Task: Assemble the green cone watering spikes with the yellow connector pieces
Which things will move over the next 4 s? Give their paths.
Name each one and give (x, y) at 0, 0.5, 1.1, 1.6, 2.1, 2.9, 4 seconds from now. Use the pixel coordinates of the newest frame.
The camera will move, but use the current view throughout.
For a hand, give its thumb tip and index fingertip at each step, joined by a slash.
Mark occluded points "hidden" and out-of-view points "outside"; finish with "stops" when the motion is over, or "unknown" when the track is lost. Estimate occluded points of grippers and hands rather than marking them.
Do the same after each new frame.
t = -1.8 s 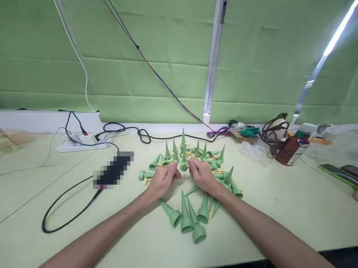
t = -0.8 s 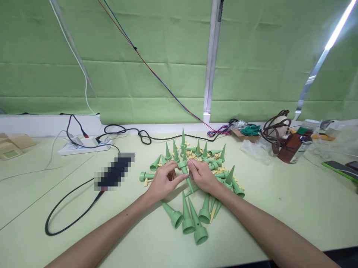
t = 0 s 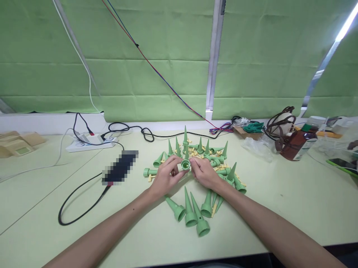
left hand: (186, 170)/(186, 164) (179, 171)/(186, 167) (186, 162)/(189, 173) (188, 165)/(186, 166) (187, 169)/(189, 167) (184, 169)/(190, 159) (188, 170)/(184, 173)

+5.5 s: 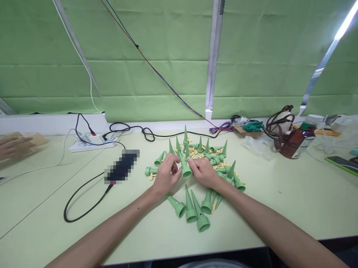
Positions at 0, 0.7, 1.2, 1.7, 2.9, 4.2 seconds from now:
green cone watering spike: (185, 167) (184, 161) (181, 161) (183, 165) (187, 170) (186, 166)
left hand: (180, 166)/(181, 165) (186, 164)/(183, 166) (188, 169)/(184, 169) (189, 170)/(186, 170) (185, 172)/(191, 169) (188, 165)/(185, 173)

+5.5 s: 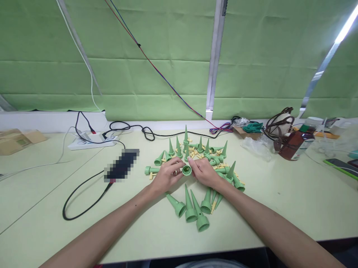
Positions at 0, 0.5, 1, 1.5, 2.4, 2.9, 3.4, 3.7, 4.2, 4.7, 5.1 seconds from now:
green cone watering spike: (187, 170) (185, 170) (185, 169) (185, 171) (186, 162) (191, 170) (184, 163) (185, 163) (185, 167) stops
left hand: (184, 170)/(187, 171) (176, 172)/(181, 171) (188, 164)/(187, 170) (187, 166)/(186, 167) (190, 169)/(185, 168) (184, 171)/(192, 170) (186, 167)/(187, 163) (186, 167)/(187, 168) (187, 163)/(184, 168) stops
right hand: (188, 159)/(195, 177) (188, 159)/(195, 177) (188, 158)/(198, 173) (186, 161)/(196, 174) (188, 158)/(197, 172) (189, 156)/(198, 171) (189, 156)/(192, 168) (189, 158)/(192, 169) (187, 159)/(193, 171) stops

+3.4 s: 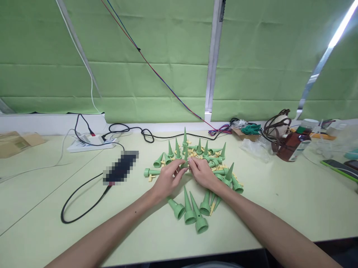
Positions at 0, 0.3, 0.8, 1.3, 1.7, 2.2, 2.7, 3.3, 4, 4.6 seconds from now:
green cone watering spike: (183, 165) (184, 165) (185, 169) (184, 170) (184, 171) (183, 171) stops
yellow connector piece: hidden hidden hidden hidden hidden (185, 166) (184, 168) (183, 172) stops
left hand: (185, 168)/(187, 165) (186, 168)/(186, 170) (186, 164)/(183, 170) (187, 163)/(182, 168) (186, 162)/(182, 169) (185, 163)/(180, 170) (185, 164)/(182, 173) stops
right hand: (188, 158)/(192, 170) (188, 160)/(192, 171) (187, 161)/(193, 173) (187, 162)/(193, 173) (186, 164)/(193, 174) (185, 167)/(193, 175) (183, 170)/(192, 177) (177, 179)/(191, 180) stops

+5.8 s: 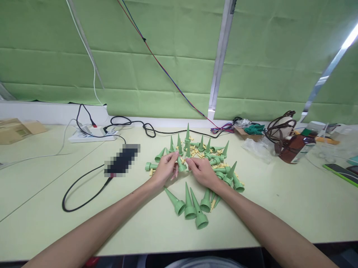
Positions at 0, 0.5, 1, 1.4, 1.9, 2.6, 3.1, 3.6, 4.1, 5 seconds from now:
left hand: (180, 152)/(181, 161) (182, 153)/(175, 163) (184, 154)/(176, 163) (183, 153)/(176, 164) (184, 154)/(177, 165) (183, 155)/(176, 165) (182, 153)/(176, 163) (183, 153)/(185, 158) (186, 155)/(183, 164) (187, 156)/(184, 165)
right hand: (186, 159)/(193, 172) (189, 157)/(193, 166) (187, 163)/(190, 169) (186, 164)/(190, 170) (186, 165)/(190, 171) (186, 165)/(190, 172) (186, 162)/(190, 169) (181, 169)/(186, 169) (182, 171)/(186, 172) (183, 173)/(186, 173)

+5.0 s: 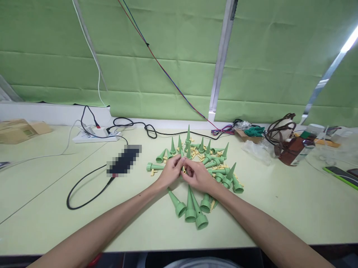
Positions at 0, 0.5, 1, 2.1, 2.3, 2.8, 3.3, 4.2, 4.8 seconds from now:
green cone watering spike: (183, 169) (183, 169) (181, 167) (179, 176) stops
yellow connector piece: hidden hidden hidden hidden hidden hidden hidden (192, 162) (185, 159)
left hand: (188, 157)/(185, 166) (187, 157)/(184, 166) (183, 154)/(178, 162) (181, 161)/(181, 159) (181, 160)/(183, 158) (182, 161)/(184, 159) (182, 161)/(184, 161) (182, 162)/(185, 161) (184, 156)/(182, 165)
right hand: (184, 173)/(187, 173) (184, 173)/(188, 173) (182, 168)/(185, 166) (199, 157)/(195, 152) (201, 160)/(196, 151) (199, 160)/(195, 150) (200, 159)/(194, 151) (199, 162)/(194, 159) (189, 161)/(182, 156)

